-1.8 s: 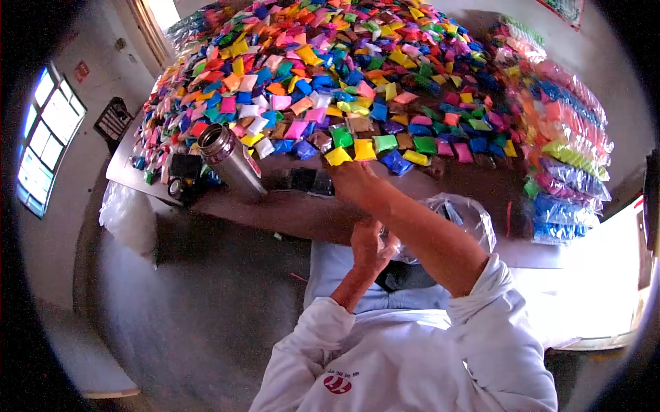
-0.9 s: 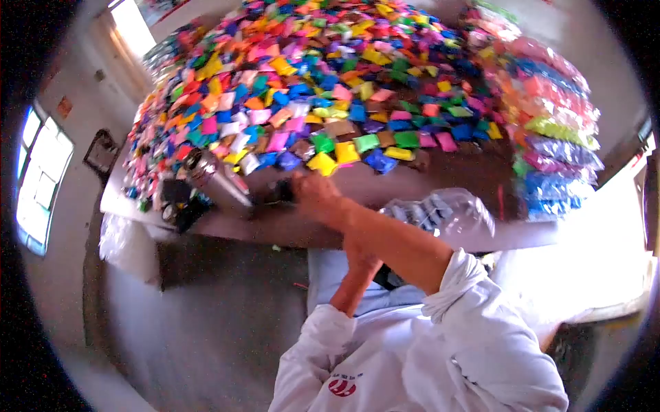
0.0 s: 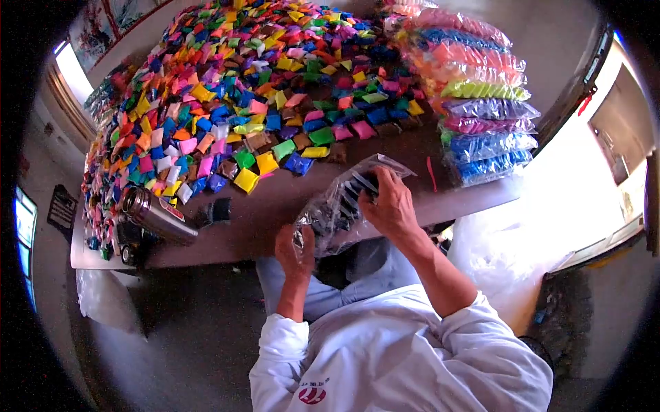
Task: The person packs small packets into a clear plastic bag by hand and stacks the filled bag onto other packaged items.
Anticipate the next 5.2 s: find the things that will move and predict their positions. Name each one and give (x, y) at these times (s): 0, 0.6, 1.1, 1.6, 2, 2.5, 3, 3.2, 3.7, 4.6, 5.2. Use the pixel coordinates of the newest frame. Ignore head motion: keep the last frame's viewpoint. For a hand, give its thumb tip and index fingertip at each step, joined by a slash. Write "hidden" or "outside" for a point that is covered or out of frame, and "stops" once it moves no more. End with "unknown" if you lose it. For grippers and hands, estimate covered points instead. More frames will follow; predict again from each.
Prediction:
clear plastic bag of black packets: (340, 206) (344, 208) (345, 206) (360, 200) (359, 200) (356, 202) (354, 204) (352, 206) stops
small stack of black packets: (204, 215) (204, 215) (204, 215) (204, 215) (204, 215) (204, 215) (207, 218) (195, 225) (401, 202) hidden hidden
left hand: (307, 227)/(300, 232) (308, 226)/(301, 234) (308, 228)/(302, 236) (318, 229)/(308, 227) (325, 239)/(307, 218) (318, 226)/(308, 227) (307, 225)/(298, 228) (308, 229)/(297, 232) stops
right hand: (368, 194)/(375, 172) (372, 189)/(377, 182) (367, 222)/(362, 201) (255, 248)/(248, 241) (217, 219)/(218, 211) (230, 230)/(231, 224) (210, 222)/(209, 211) (197, 244)/(194, 232) (398, 211)/(407, 198) (392, 179)/(392, 179) (394, 185)/(397, 171)

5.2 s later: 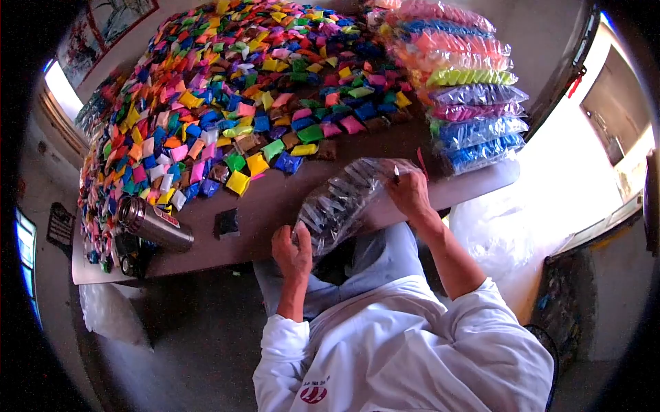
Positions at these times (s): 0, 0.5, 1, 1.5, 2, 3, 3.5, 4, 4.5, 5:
clear plastic bag of black packets: (340, 202) (338, 199) (339, 199) (340, 200) (337, 197) (338, 195) (328, 191) (327, 181) (329, 175) (319, 189)
left hand: (302, 226)/(294, 232) (302, 226)/(296, 233) (302, 225)/(296, 229) (301, 226)/(295, 231) (300, 224)/(295, 232) (294, 224)/(293, 233) (279, 208)/(279, 211) (250, 187)/(262, 200) (289, 181)/(281, 181) (282, 187)/(279, 190)
right hand: (384, 177)/(386, 163) (374, 173)/(379, 171) (380, 170)/(385, 170) (384, 172)/(384, 171) (380, 171)/(381, 169) (401, 178)/(393, 153) (376, 176)/(368, 161) (374, 167)/(365, 157) (379, 164)/(390, 133) (316, 189)/(322, 176)

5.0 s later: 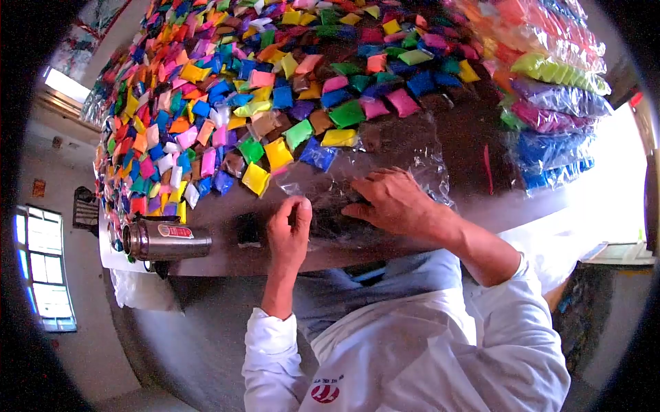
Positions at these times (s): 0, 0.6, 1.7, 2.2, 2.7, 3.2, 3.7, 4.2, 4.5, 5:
clear plastic bag of black packets: (356, 206) (370, 211) (386, 210) (381, 214) (376, 207) (383, 194) (371, 215) (379, 213) (379, 219) (381, 222)
small stack of black packets: (249, 230) (249, 230) (249, 230) (249, 230) (249, 230) (236, 219) (372, 174) hidden hidden hidden
left hand: (307, 203)/(304, 200) (353, 193)/(342, 196) (351, 194)/(342, 201) (334, 214)/(327, 211) (339, 218)/(333, 208) (342, 216)/(333, 214) (339, 220)/(333, 220) stops
right hand: (353, 210)/(361, 187) (363, 201)/(371, 194) (378, 195)/(384, 189) (357, 201)/(358, 194) (255, 214)/(257, 202) (242, 231)/(241, 222) (367, 162)/(363, 141) (374, 174)/(376, 160) (368, 191)/(368, 176) (372, 196)/(374, 189)

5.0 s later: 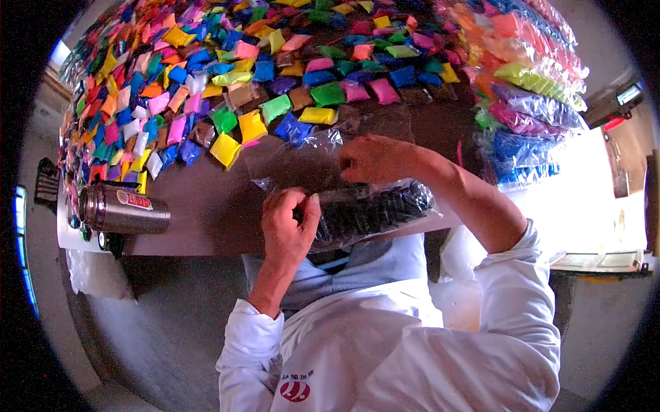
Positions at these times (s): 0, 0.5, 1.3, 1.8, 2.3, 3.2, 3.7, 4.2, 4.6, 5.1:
clear plastic bag of black packets: (356, 201) (357, 207) (354, 210) (354, 212) (342, 211) (342, 216) (341, 216) (340, 218) (346, 213) (345, 210)
left hand: (315, 199)/(307, 198) (315, 200)/(308, 200) (289, 202)/(283, 200) (329, 251)/(323, 258) (353, 246)/(355, 254) (358, 240)/(361, 248) (357, 239)/(361, 253) (352, 237)/(358, 250) (351, 233)/(360, 252) (351, 230)/(362, 249)
right hand: (349, 174)/(349, 169) (369, 207)/(355, 173) (361, 201)/(359, 180) (363, 195)/(365, 179) (355, 198)/(356, 180) (352, 211)/(349, 201) (349, 210)/(345, 203) (347, 212)/(343, 198) (353, 198)/(352, 182) (366, 203)/(371, 192)

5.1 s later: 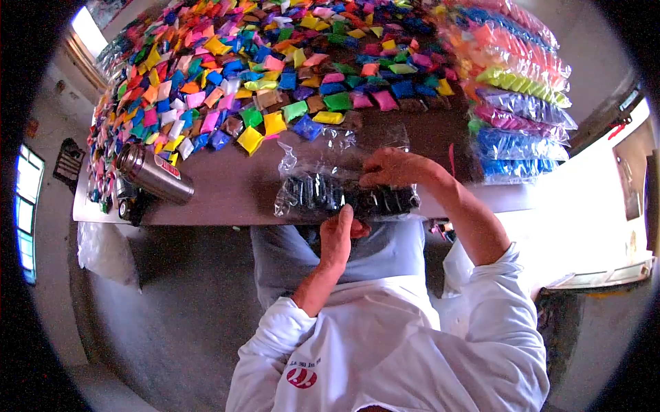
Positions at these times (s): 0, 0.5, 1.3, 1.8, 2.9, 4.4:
left hand: (348, 205)/(358, 227) (309, 204)/(317, 223) (268, 189)/(279, 202) (301, 166)/(294, 177) (304, 168)/(300, 180) (338, 178)/(328, 188)
right hand: (362, 184)/(369, 178) (320, 171)/(326, 165) (303, 180)/(309, 172) (340, 177)/(346, 171) (376, 166)/(382, 154) (348, 193)/(354, 189)

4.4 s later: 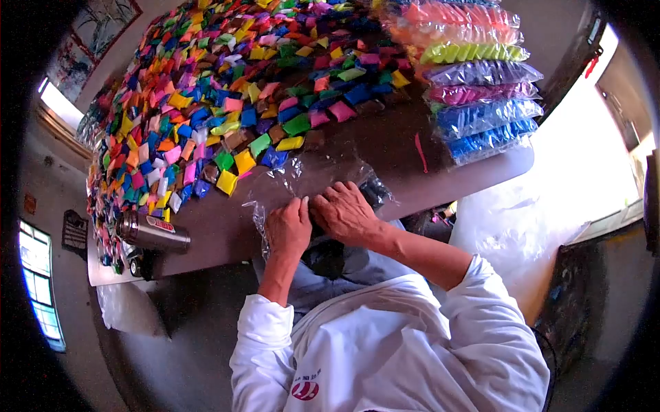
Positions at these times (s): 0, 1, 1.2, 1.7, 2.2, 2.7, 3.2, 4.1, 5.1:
clear plastic bag of black packets: (322, 206) (311, 200) (310, 202) (314, 199) (311, 199) (310, 203) stops
left hand: (306, 200)/(300, 211) (294, 208)/(289, 215) (296, 208)/(291, 216) (296, 210)/(293, 213) (292, 204)/(288, 203) (290, 199)/(287, 202) (289, 214)/(286, 203) (245, 208)/(253, 219) (255, 242)/(255, 249)
right hand: (317, 213)/(323, 207) (322, 182)/(322, 171) (312, 147)/(307, 130) (319, 149)/(312, 143) (287, 158)/(284, 150) (305, 200)/(296, 187) (316, 212)/(308, 199) (314, 218)/(287, 218) (365, 170)/(371, 170)

